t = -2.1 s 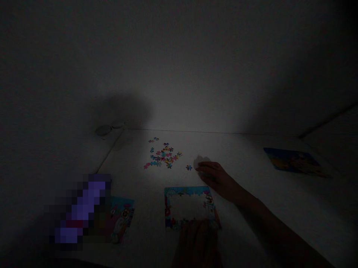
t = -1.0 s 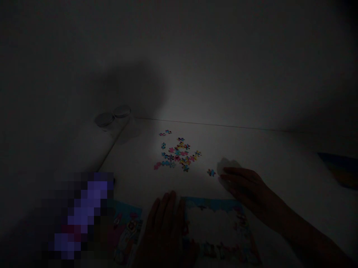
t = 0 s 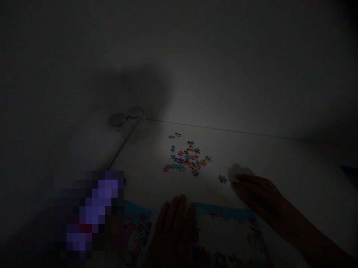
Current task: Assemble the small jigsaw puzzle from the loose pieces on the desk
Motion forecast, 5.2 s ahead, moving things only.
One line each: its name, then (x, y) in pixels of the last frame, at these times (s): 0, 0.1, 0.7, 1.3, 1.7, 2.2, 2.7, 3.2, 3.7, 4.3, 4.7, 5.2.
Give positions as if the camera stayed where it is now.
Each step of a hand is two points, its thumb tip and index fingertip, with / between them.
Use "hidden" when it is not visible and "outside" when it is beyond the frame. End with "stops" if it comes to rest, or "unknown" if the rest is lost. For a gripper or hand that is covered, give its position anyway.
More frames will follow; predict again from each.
left hand: (203, 248)/(194, 207) (194, 235)/(194, 207) (190, 226)/(193, 207) (199, 243)/(193, 207) (199, 243)/(194, 207) (199, 242)/(194, 206) (195, 235)/(193, 207) (192, 229)/(194, 208) (193, 228)/(193, 208) (192, 228)/(193, 207) (198, 239)/(194, 206) (200, 249)/(193, 211)
right hand: (243, 196)/(233, 184) (243, 197)/(233, 184) (244, 198)/(233, 184) (243, 197)/(232, 184) (243, 198)/(233, 184) (243, 197)/(233, 184) (243, 197)/(233, 183) (243, 221)/(234, 185) (246, 230)/(234, 185) (234, 189)/(227, 174) (208, 167)/(205, 167) (187, 134)/(183, 133)

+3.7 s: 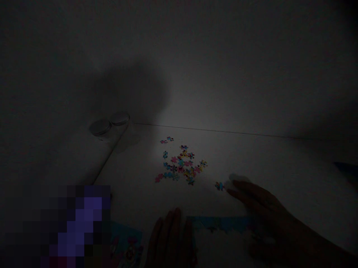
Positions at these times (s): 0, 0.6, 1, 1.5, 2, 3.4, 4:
small blue jigsaw piece: (170, 138) (170, 138) (170, 138) (174, 137) (178, 137) (266, 236) (260, 244)
left hand: (190, 245)/(189, 222) (189, 245)/(189, 222) (196, 259)/(190, 222) outside/(189, 228) outside/(190, 228) outside outside
right hand: (247, 242)/(232, 192) (232, 197)/(224, 180) (203, 175)/(200, 173) (180, 138)/(176, 137) (187, 145)/(180, 139) (270, 242)/(258, 231) (263, 253)/(253, 245)

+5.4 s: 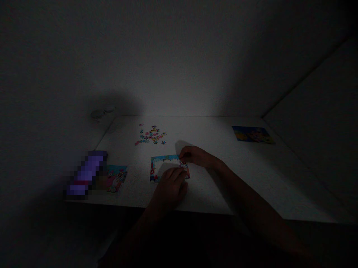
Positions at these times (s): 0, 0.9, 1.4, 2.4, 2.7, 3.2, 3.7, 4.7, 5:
left hand: (186, 184)/(190, 175) (185, 185)/(190, 176) (183, 185)/(188, 180) (156, 180)/(152, 163) stops
right hand: (181, 161)/(180, 160) (180, 160)/(182, 158) (181, 160)/(183, 158) (178, 179)/(180, 160) (178, 179)/(180, 159) (179, 179)/(180, 161) (179, 178)/(179, 159) (183, 174)/(185, 157) (185, 171)/(184, 162)

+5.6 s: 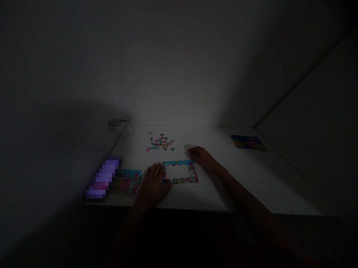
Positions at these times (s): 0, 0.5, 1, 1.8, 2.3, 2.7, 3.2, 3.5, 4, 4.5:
left hand: (170, 184)/(164, 168) (159, 157)/(164, 155) (155, 146)/(159, 142) (160, 148)/(163, 144) (161, 147)/(164, 144) (161, 149)/(163, 146) (155, 141)/(156, 138) (156, 143)/(158, 142) (156, 145)/(157, 143) (155, 146)/(156, 144)
right hand: (189, 154)/(186, 154) (181, 146)/(179, 146) (179, 144)/(177, 143) (174, 144)/(170, 144) (174, 144)/(170, 144) (174, 147)/(169, 145) (174, 146)/(169, 144) (174, 144)/(170, 144) stops

